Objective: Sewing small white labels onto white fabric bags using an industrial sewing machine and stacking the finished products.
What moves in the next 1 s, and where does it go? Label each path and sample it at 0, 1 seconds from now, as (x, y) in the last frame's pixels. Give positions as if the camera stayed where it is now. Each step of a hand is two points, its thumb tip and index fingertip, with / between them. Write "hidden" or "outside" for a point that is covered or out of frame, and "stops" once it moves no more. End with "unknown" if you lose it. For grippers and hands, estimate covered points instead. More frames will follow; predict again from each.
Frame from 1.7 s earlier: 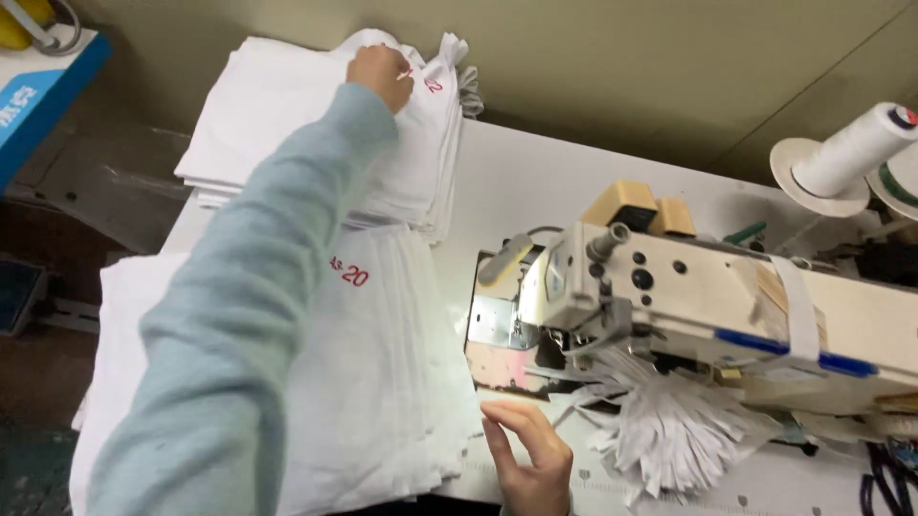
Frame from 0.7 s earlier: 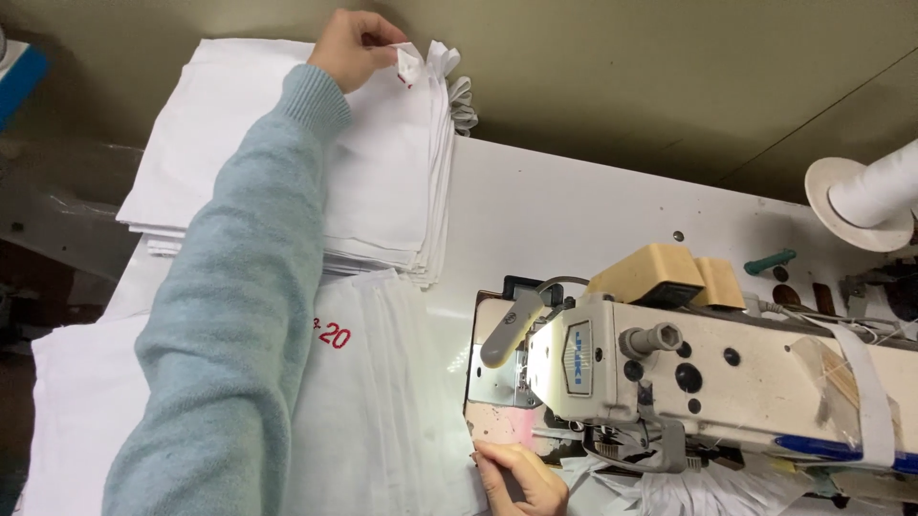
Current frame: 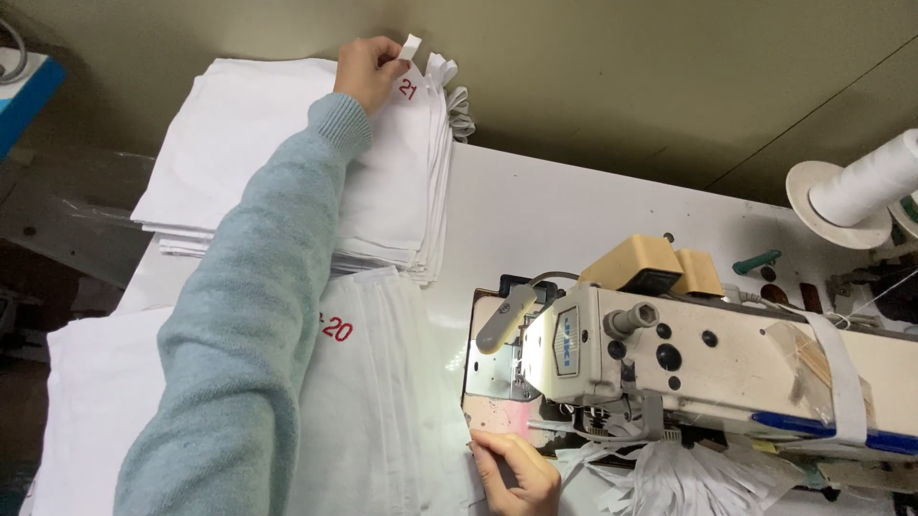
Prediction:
white cloth marked 3A3-21: (287, 155) (380, 329)
left hand: (407, 64)/(407, 62) outside
right hand: (475, 444)/(473, 437) outside

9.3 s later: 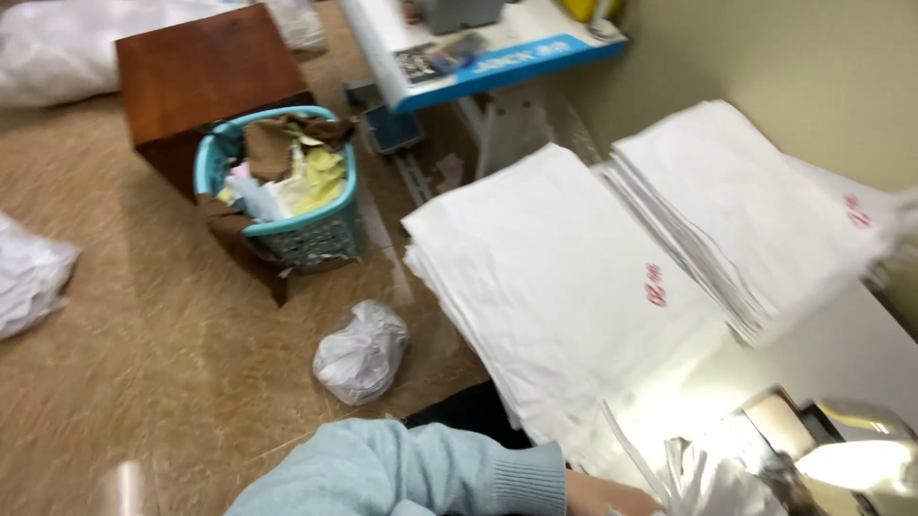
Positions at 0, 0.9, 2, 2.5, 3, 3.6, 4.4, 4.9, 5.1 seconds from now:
white label strip: hidden outside (701, 513) outside outside outside outside outside outside

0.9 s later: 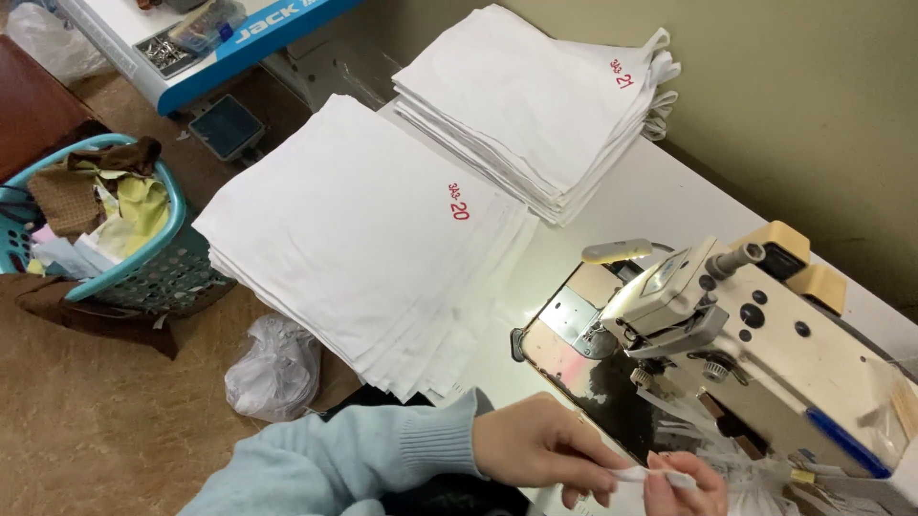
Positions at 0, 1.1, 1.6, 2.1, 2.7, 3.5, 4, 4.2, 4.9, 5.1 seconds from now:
white label strip: (643, 474) (495, 386) (495, 410) (488, 404) (491, 407) (458, 445) (473, 460) (476, 458) (527, 465) (553, 492)
left hand: (604, 487)/(633, 481) (475, 425)/(494, 418) (481, 430)/(513, 409) (481, 423)/(507, 403) (487, 386)/(504, 400) (501, 416)/(509, 407) (499, 449)/(514, 441) (498, 447)/(517, 440) (536, 457)/(564, 439) (573, 493)/(591, 493)
right hand: (651, 470)/(662, 463) (529, 406)/(541, 410) (487, 444)/(479, 437) (469, 444)/(462, 434) (474, 472)/(478, 464) (465, 474)/(468, 475) (510, 425)/(518, 428) (515, 427)/(519, 422) (582, 453)/(570, 457) (616, 491)/(599, 488)

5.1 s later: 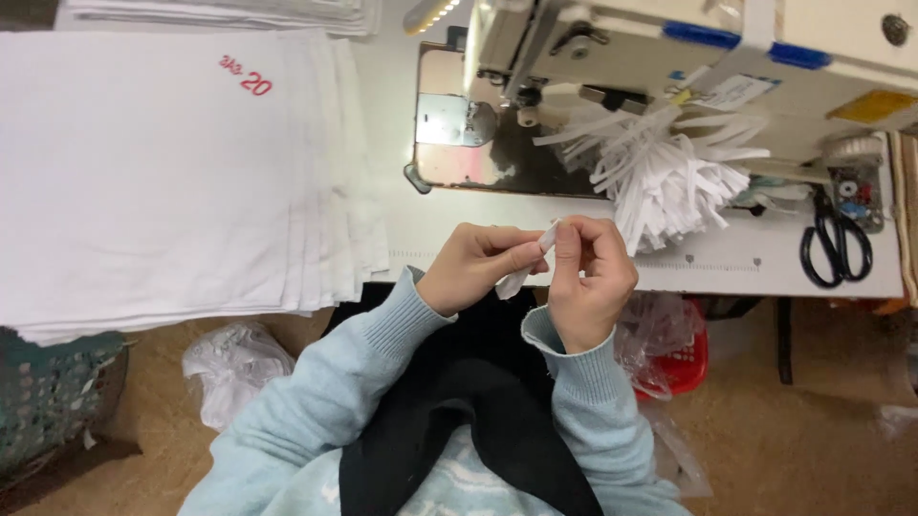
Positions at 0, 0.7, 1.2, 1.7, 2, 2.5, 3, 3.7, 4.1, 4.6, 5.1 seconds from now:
white label strip: (528, 261) (601, 261) (652, 287) (671, 332) (650, 358) (647, 325) (608, 268) (533, 218) (507, 213) (504, 215) (498, 216)
black scissors: (832, 236) (835, 230) (746, 372) (680, 399) (646, 428) (804, 327) (822, 226) stops
left hand: (542, 249)/(555, 240) (614, 251)/(612, 255) (671, 281)/(665, 281) (677, 332)/(670, 325) (649, 360)/(648, 356) (654, 327)/(654, 317) (627, 255)/(619, 224) (531, 230)/(518, 185) (506, 229)/(492, 178) (499, 230)/(489, 178) (497, 221)/(481, 172)
right hand: (572, 218)/(558, 228) (828, 266)/(859, 240) (754, 370)/(695, 345) (659, 398)/(652, 380) (631, 410)/(629, 414) (779, 314)/(809, 321) (767, 237)/(783, 234) (547, 215)/(543, 205) (522, 201)/(515, 198) (517, 203)/(515, 206) (501, 212)/(504, 211)

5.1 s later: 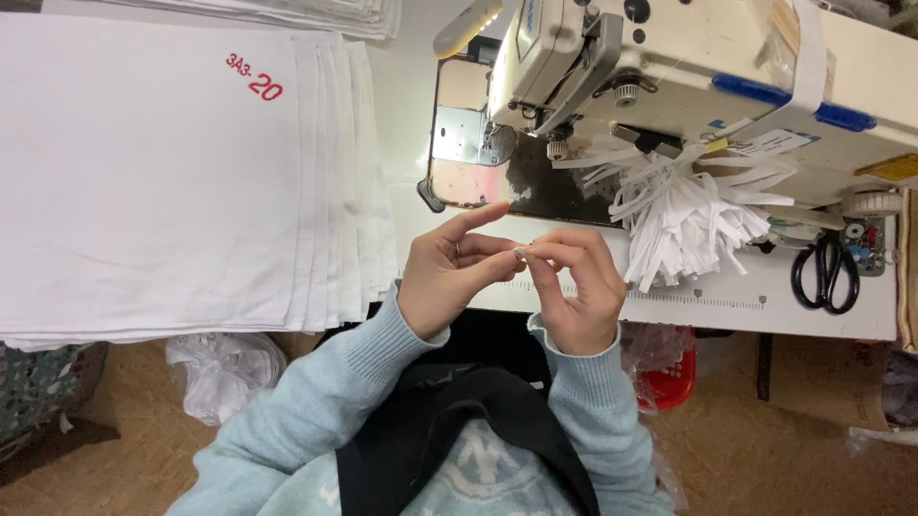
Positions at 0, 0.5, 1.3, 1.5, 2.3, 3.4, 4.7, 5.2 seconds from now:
white cloth marked 3A3-20: (143, 179) (143, 179) (143, 179) (143, 179) (143, 179) (159, 177) (288, 211) (294, 216)
white label strip: (519, 254) (509, 260) (483, 253) (479, 252) (429, 219) (487, 249) (489, 158) (487, 158)
left hand: (519, 259)/(504, 203) (510, 257)/(502, 208) (490, 231)/(457, 187) (485, 231)/(453, 190) (429, 209)/(403, 177) (166, 15)/(167, 5) (471, 178)/(471, 184) (473, 182)/(480, 183)
right hand: (525, 252)/(527, 250) (513, 257)/(512, 256) (486, 236)/(494, 222) (489, 234)/(489, 228) (436, 208)/(437, 207) (507, 227)/(505, 224) (498, 170)/(499, 163) (491, 174)/(496, 162)

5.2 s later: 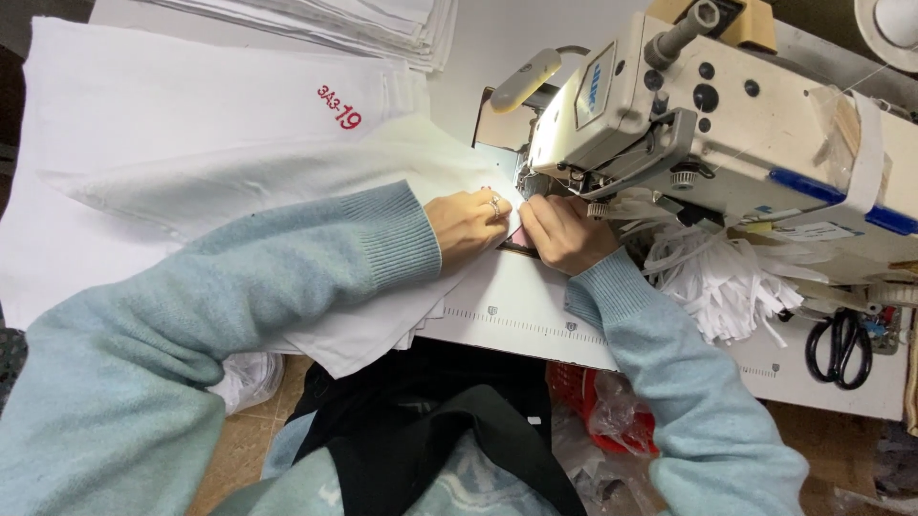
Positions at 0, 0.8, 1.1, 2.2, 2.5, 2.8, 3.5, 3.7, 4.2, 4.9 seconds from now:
white cloth marked 3A3-20: (308, 222) (304, 219) (305, 214) (303, 197) (305, 198) (304, 201) (302, 201) (303, 199) (298, 197) (364, 220)
white label strip: (518, 205) (529, 204) (521, 199) (522, 185) (528, 181) (526, 181) (527, 181) (529, 179) (533, 180) hidden
left hand: (497, 221)/(503, 220) (499, 224)/(502, 217) (498, 219)/(503, 214) (489, 206)/(513, 191) (492, 209)/(509, 193) (487, 207)/(505, 190) (490, 205)/(506, 189) (497, 205)/(508, 190) (494, 206)/(503, 192) (203, 163)/(155, 229)
right hand: (520, 223)/(526, 209) (560, 213)/(543, 199) (537, 226)/(523, 209) (537, 212)/(528, 187) (555, 186)/(544, 176) (574, 172)/(550, 174) (566, 168)/(546, 183) (566, 166)/(545, 183) (571, 180)/(566, 186) (445, 295)/(440, 269)

